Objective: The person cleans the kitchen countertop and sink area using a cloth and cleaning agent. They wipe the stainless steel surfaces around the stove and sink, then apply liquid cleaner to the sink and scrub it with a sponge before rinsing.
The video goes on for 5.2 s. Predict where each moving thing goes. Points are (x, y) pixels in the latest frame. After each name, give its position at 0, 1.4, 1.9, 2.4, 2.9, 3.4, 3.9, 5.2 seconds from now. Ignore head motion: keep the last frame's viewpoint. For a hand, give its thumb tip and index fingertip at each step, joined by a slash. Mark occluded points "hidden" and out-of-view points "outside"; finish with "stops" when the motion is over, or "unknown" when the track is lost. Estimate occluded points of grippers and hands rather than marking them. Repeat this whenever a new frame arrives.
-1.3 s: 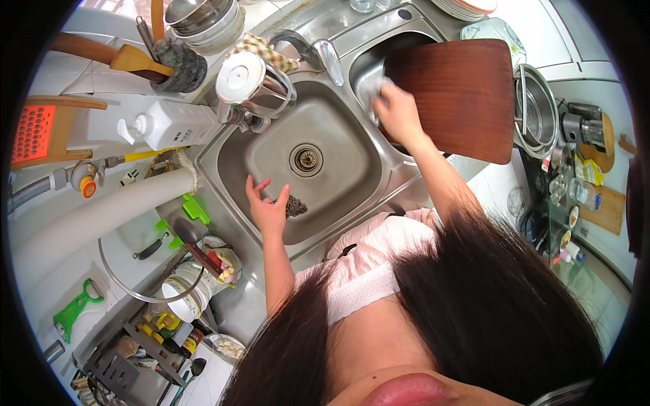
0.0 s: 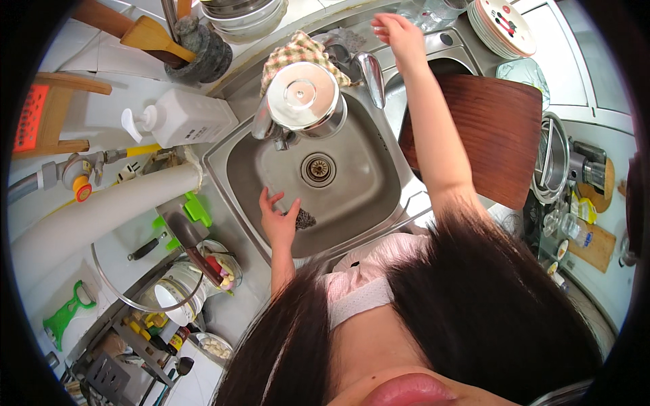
gray cleaning cloth: (345, 43) (335, 87) (394, 154) (389, 133) (379, 122) (257, 84) (267, 119) (387, 134)
steel wool scrubber: (303, 218) (302, 220) (307, 231) (251, 149) (252, 128) (263, 171) (255, 158) hidden
white pump bottle: (188, 118) (188, 118) (188, 118) (188, 118) (195, 106) (204, 112) stops
left hand: (297, 201)/(265, 187) (295, 203)/(269, 188) (299, 213)/(273, 202) (236, 133)/(199, 142) (239, 110)/(198, 118) (250, 152)/(219, 152) (241, 144)/(216, 145) (277, 97)/(271, 93)
right hand: (378, 21)/(370, 22) (347, 106)/(332, 92) (396, 175)/(391, 160) (388, 149)/(387, 127) (378, 138)/(371, 121) (265, 98)/(253, 85) (274, 137)/(255, 132) (405, 120)/(408, 102)

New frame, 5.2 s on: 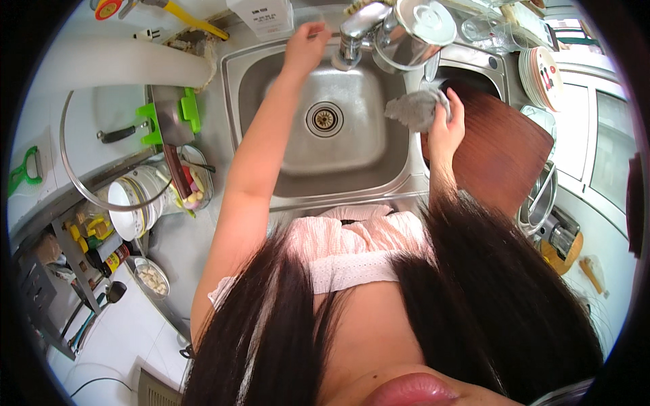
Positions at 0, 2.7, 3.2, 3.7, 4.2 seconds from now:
gray cleaning cloth: (416, 109) (406, 86) stops
steel wool scrubber: hidden (302, 144) (311, 115) (354, 8) (347, 9)
left hand: (328, 32)/(321, 27) (304, 136)/(304, 127) (310, 119)/(311, 108) (355, 19)/outside (336, 30)/(326, 8)
right hand: (438, 103)/(446, 91) (426, 68)/(431, 53) stops

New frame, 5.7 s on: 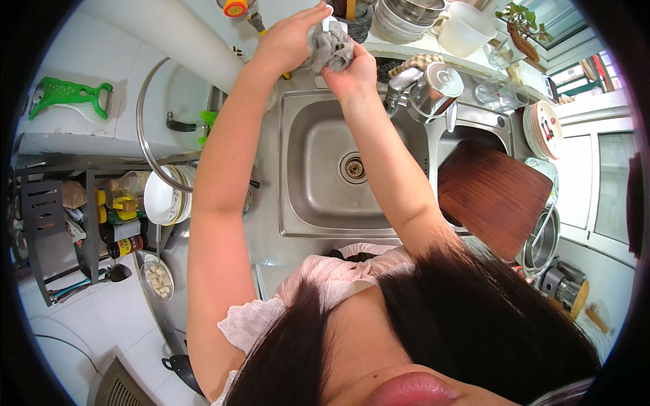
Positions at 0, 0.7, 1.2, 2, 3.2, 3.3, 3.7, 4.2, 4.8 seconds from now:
gray cleaning cloth: (330, 47) (333, 130) (354, 179) (365, 150) (368, 130) (371, 138) (340, 159) (346, 169) (362, 177)
left hand: (294, 40)/(326, 8) (315, 116)/(325, 109) (341, 164)/(354, 157) (352, 136)/(368, 133) (357, 118)/(370, 116) (362, 124)/(374, 122) (343, 153)/(350, 148) (338, 163)/(347, 161) (346, 166)/(360, 167)
right hand: (348, 37)/(336, 25) (349, 118)/(337, 107) (345, 162)/(347, 148) (418, 127)/(412, 125) (449, 115)/(439, 119) (421, 127)/(421, 123) (343, 165)/(345, 149) (343, 173)/(349, 164) (360, 155)/(358, 159)

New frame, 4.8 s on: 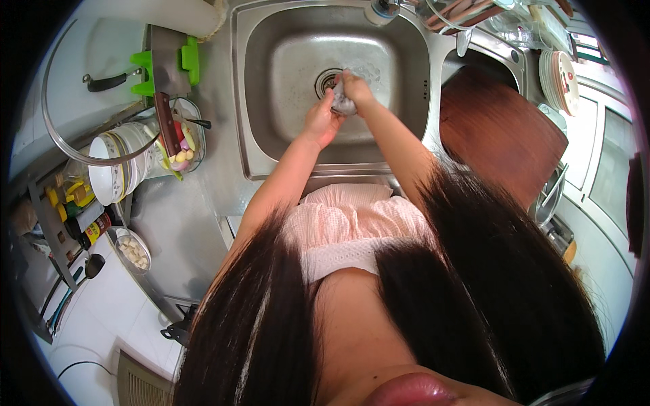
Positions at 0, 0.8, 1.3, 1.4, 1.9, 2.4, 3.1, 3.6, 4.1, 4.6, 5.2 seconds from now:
gray cleaning cloth: (343, 98) (355, 150) (284, 137) (288, 136) (266, 37) (285, 139) (405, 40) (413, 53) (325, 23) (288, 32) (354, 36)
left hand: (323, 87)/(340, 87) (351, 147)/(343, 149) (285, 150)/(286, 145) (276, 139)/(277, 130) (286, 139)/(286, 129) (265, 137)/(263, 126) (302, 142)/(300, 128) (299, 150)/(296, 137) (300, 111)/(296, 95) (282, 48)/(270, 26) outside
right hand: (339, 73)/(337, 78) (354, 144)/(364, 152) (275, 152)/(270, 150) (263, 145)/(257, 144) (259, 24)/(259, 32) (279, 154)/(290, 153) (415, 58)/(410, 42) (418, 60)/(410, 38) (340, 18)/(309, 15) (323, 18)/(289, 21) (380, 40)/(363, 28)

